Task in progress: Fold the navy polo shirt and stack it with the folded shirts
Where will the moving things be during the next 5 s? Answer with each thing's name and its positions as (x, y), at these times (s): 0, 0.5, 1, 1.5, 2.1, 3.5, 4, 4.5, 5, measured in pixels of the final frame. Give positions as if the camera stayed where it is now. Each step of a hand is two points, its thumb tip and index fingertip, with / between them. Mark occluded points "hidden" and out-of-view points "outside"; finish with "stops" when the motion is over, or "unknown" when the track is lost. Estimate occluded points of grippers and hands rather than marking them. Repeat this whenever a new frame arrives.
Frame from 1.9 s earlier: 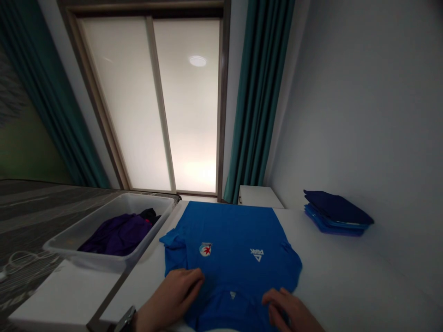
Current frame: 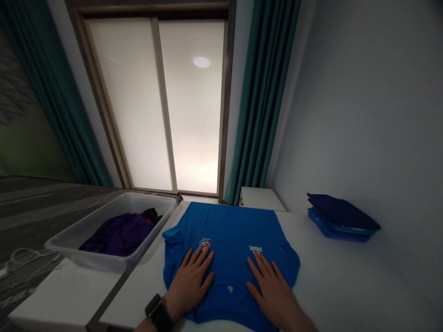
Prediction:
left hand: (212, 273)/(216, 251) (229, 293)/(233, 263) unknown
right hand: (246, 279)/(248, 257) (240, 288)/(239, 262) (242, 294)/(241, 265) (243, 299)/(242, 268) (225, 285)/(220, 266) (178, 230)/(172, 230) (200, 231)/(196, 232) stops

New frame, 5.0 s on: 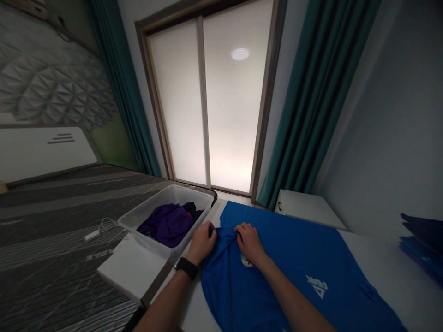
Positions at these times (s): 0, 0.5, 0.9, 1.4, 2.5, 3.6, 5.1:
left hand: (214, 231)/(215, 231) (223, 231)/(222, 225) (220, 228)/(227, 232) (222, 222)/(231, 220) (221, 226)/(226, 226) (222, 227)/(225, 221) (194, 290)/(200, 291)
right hand: (240, 234)/(234, 233) (234, 231)/(225, 224) (239, 228)/(237, 240) (247, 251)/(245, 244) (235, 237)/(231, 228) (240, 240)/(241, 216) (246, 268)/(238, 252)

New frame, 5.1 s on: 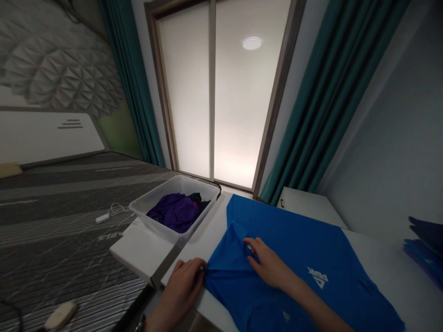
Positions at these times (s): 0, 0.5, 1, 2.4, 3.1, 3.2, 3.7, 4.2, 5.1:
left hand: (201, 273)/(206, 274) (205, 283)/(209, 287) (197, 273)/(198, 279) (203, 276)/(201, 278) (192, 275)/(207, 274) (193, 276)/(207, 274) (205, 265)/(205, 260) (206, 266)/(205, 264) (203, 261)/(199, 271)
right hand: (250, 256)/(242, 242) (230, 331)/(235, 313) (247, 311)/(242, 313) (242, 331)/(236, 323) outside/(221, 293) outside/(221, 293) (249, 258)/(244, 256) (241, 241)/(242, 247) (220, 216)/(217, 214)

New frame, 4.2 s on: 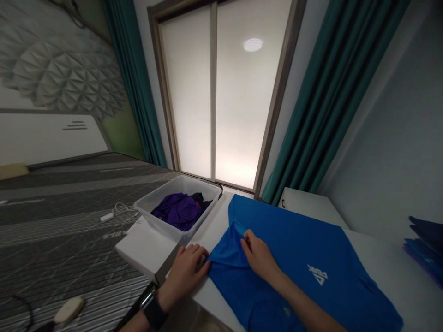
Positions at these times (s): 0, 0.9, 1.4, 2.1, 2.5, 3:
left hand: (208, 262)/(208, 260) (206, 258)/(202, 268) (204, 265)/(202, 268) (203, 268)/(209, 266) (204, 267)/(207, 267) (203, 269)/(210, 263)
right hand: (243, 239)/(244, 245) (222, 214)/(219, 213) (234, 219)/(230, 220) (252, 241)/(247, 242) (250, 259)/(244, 248) (253, 238)/(248, 240)

